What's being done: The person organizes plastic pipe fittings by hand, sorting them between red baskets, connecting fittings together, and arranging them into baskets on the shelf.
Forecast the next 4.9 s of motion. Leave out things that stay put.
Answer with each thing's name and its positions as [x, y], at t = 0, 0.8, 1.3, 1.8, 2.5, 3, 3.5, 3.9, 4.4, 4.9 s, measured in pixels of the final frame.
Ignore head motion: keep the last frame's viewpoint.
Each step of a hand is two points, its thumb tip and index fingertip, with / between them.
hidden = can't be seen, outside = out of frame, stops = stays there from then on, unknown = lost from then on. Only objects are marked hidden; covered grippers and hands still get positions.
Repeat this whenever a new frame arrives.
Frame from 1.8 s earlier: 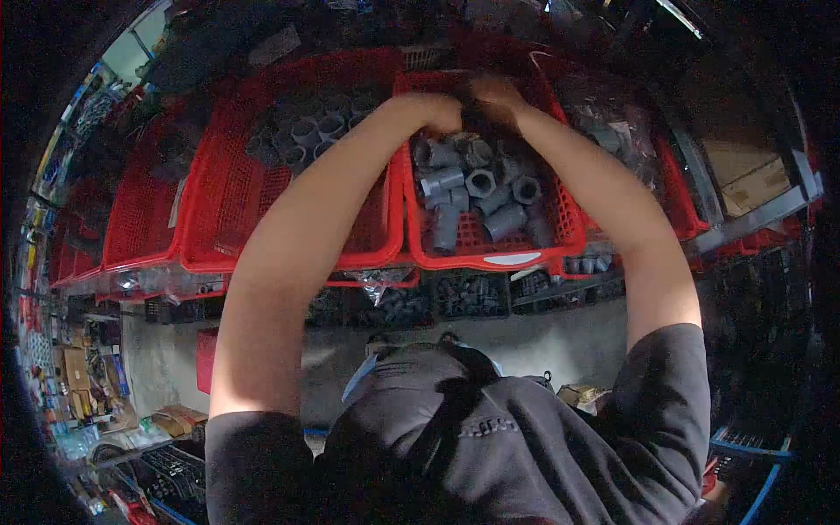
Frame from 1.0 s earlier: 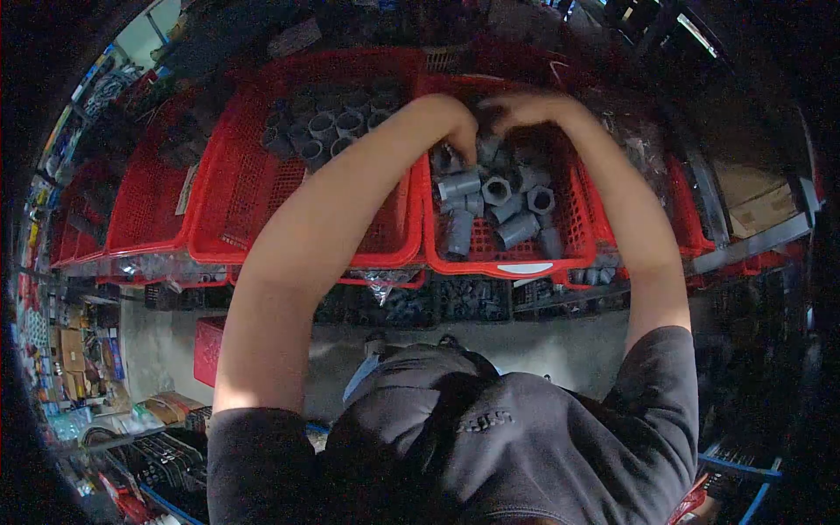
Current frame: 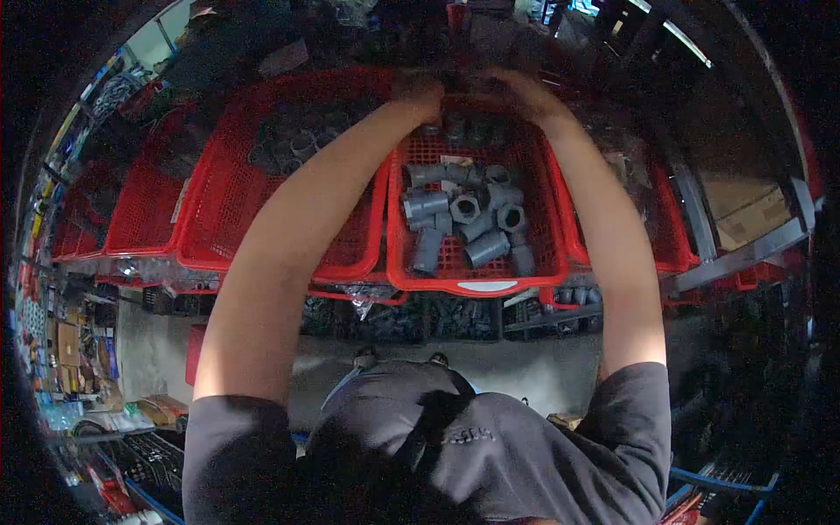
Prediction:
gray PVC threaded adapter: [424, 175] [424, 175] [424, 175] [424, 175] [432, 126] [443, 121] hidden hidden hidden hidden
gray PVC threaded adapter: [463, 175] [463, 175] [463, 175] [463, 175] [462, 160] [469, 149] [506, 113] [512, 114] [480, 102] hidden
left hand: [437, 110]/[435, 95] [442, 96]/[440, 86] [440, 87]/[443, 77] [445, 154]/[446, 146] [452, 121]/[449, 95] [458, 106]/[452, 85] [478, 143]/[486, 123] [477, 148]/[486, 132] [454, 100]/[454, 84] [438, 166]/[434, 160]
right hand: [491, 67]/[475, 67] [468, 111]/[465, 81] [454, 121]/[450, 87] [500, 127]/[490, 106] [472, 184]/[460, 161] [490, 165]/[470, 140] [509, 134]/[495, 105] [510, 130]/[501, 100] [475, 123]/[466, 97] [462, 144]/[452, 125]

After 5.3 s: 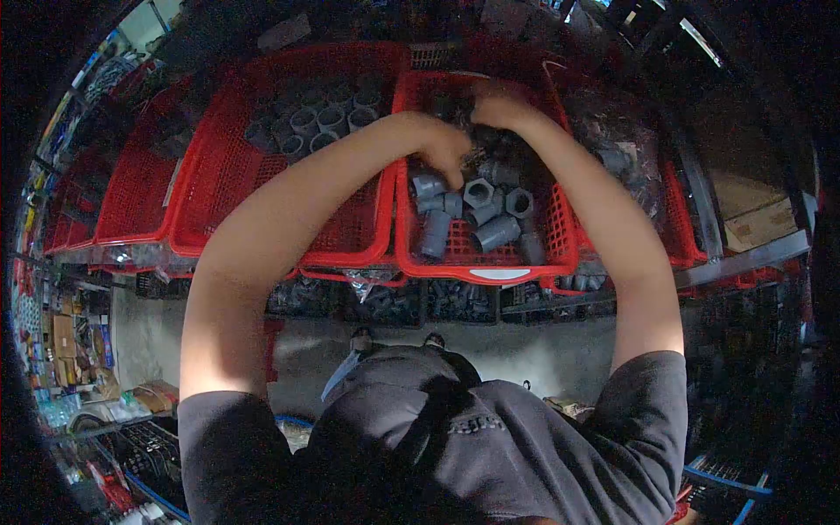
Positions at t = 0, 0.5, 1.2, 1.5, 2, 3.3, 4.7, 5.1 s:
gray PVC threaded adapter: [430, 182] [448, 124] [435, 127] hidden hidden hidden [431, 147] [431, 147]
gray PVC threaded adapter: [500, 172] [500, 172] [500, 172] [500, 172] [498, 169] [459, 123] [463, 134] [468, 141]
left hand: [453, 192]/[443, 170] [457, 118]/[451, 101] [437, 114]/[445, 101] [444, 111]/[448, 100] [474, 177]/[471, 166] [450, 130]/[452, 108] [435, 127]/[442, 117] [451, 136]/[459, 120]
right hand: [473, 117]/[464, 99] [463, 131]/[456, 102] [469, 133]/[459, 99] [474, 124]/[467, 89] [521, 171]/[507, 141] [480, 137]/[470, 114] [478, 143]/[468, 116] [494, 158]/[489, 135]

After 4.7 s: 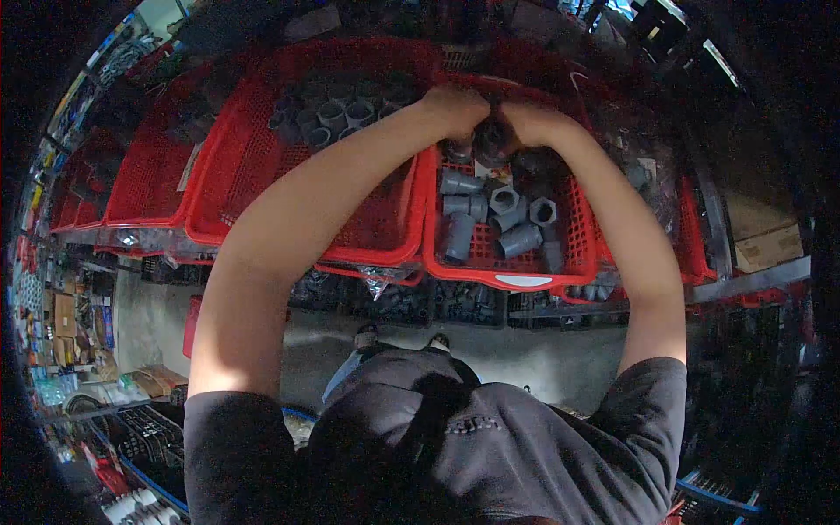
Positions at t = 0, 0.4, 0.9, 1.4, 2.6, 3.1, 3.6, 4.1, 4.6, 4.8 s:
gray PVC hex adapter: [504, 201] [504, 201] [504, 201] [504, 201] [504, 201] [504, 201] [503, 199] [507, 164] [518, 153] hidden
gray PVC pipe fitting: hidden hidden hidden hidden hidden hidden hidden [526, 117] [550, 126] [546, 152]
left hand: [463, 130]/[470, 120] [479, 140]/[488, 125] [478, 139]/[483, 123] [475, 142]/[474, 121] [495, 160]/[486, 146] [499, 187]/[489, 171] [501, 194]/[492, 170] [501, 161]/[494, 143] [514, 111]/[509, 100] [506, 150]/[507, 135]
right hand: [504, 149]/[495, 121] [519, 165]/[514, 142] [495, 156]/[492, 135] [512, 161]/[507, 144] [516, 159]/[508, 138] [519, 145]/[513, 133] [519, 136]/[513, 130] [531, 136]/[521, 121] [559, 138]/[557, 111] [556, 159]/[562, 140]

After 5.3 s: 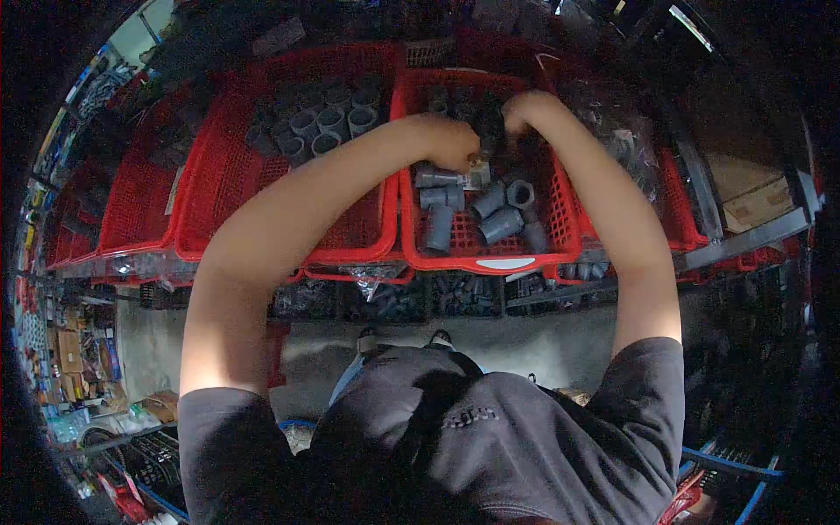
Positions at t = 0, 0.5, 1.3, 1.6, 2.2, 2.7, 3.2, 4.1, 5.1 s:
gray PVC threaded adapter: [438, 176] [435, 176] [436, 154] [428, 152] [441, 158] [431, 155] stops
gray PVC threaded adapter: [442, 198] [442, 198] [448, 195] [450, 194] [471, 163] [457, 154] [462, 156] hidden hidden
gray PVC male adapter: [490, 201] [490, 201] [490, 201] [490, 201] [490, 201] [490, 201] [490, 201] [490, 201] [505, 180]
gray PVC female adapter: [513, 181] [513, 181] [513, 181] [513, 181] [513, 181] [513, 181] [513, 181] [513, 181] [523, 164]
left hand: [465, 173]/[465, 160] [442, 185]/[444, 167] [423, 157]/[442, 135] [420, 158]/[439, 132] [444, 143]/[449, 132] [430, 135]/[441, 124] [430, 140]/[438, 122] [476, 158]/[476, 144] [480, 194]/[482, 176]
right hand: [511, 143]/[516, 125] [491, 170]/[490, 151] [467, 206]/[457, 185] [469, 213]/[456, 186] [491, 175]/[463, 151] [477, 165]/[447, 140] [470, 166]/[449, 142] [519, 160]/[509, 142] [542, 166]/[521, 138]

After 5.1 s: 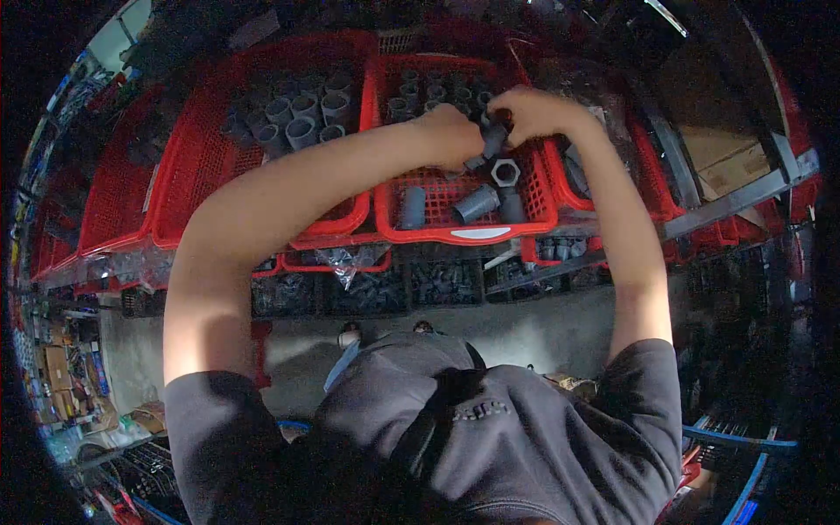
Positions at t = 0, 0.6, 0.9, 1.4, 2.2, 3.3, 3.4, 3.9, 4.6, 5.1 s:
gray PVC male adapter: [478, 156] [492, 81] [494, 70] [485, 64] [477, 50] [490, 58] [489, 58] [486, 53] [486, 54] [489, 63]
gray PVC female adapter: [493, 135] [536, 74] [545, 71] [524, 82] [523, 51] [532, 69] [533, 67] [530, 61] [532, 60] [536, 82]
left hand: [453, 170]/[454, 153] [494, 110]/[480, 78] [503, 80]/[485, 60] [483, 47]/[472, 52] [469, 42]/[461, 46] [479, 45]/[470, 48] stops
right hand: [514, 141]/[492, 114] [540, 67]/[527, 57] [531, 72]/[526, 56] [526, 62]/[514, 64] [527, 62]/[531, 31] [533, 64]/[518, 63] [540, 54]/[524, 46] [534, 69]/[525, 48] [533, 62]/[518, 40] [543, 41]/[525, 60]

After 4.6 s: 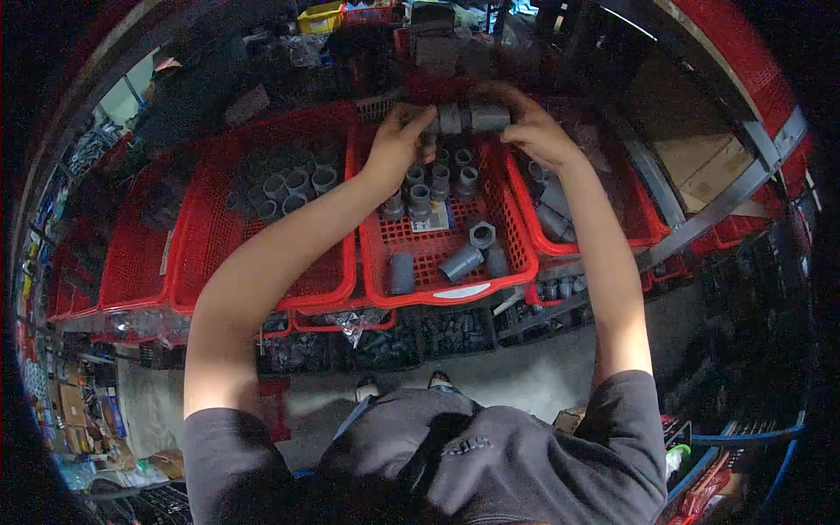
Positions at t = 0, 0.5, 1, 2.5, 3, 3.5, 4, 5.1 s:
gray PVC male adapter: [448, 119] [451, 128] [435, 116] [423, 115] [425, 119] [435, 126] [436, 134] [444, 151]
gray PVC female adapter: [490, 118] [495, 140] [488, 132] [506, 122] [468, 184] [467, 189] [459, 192] [470, 196]
left hand: [432, 109]/[426, 113] [435, 112]/[430, 116] [427, 107]/[419, 112] [400, 113]/[413, 107] [403, 114]/[417, 109] [415, 117]/[427, 114] [426, 119]/[426, 116] [455, 148]/[440, 129]
right hand: [491, 120]/[477, 98] [495, 98]/[485, 118] [484, 116]/[478, 108] [505, 110]/[506, 90] [484, 192]/[476, 169] [483, 188]/[468, 176] [479, 152]/[477, 123] [480, 202]/[475, 183]

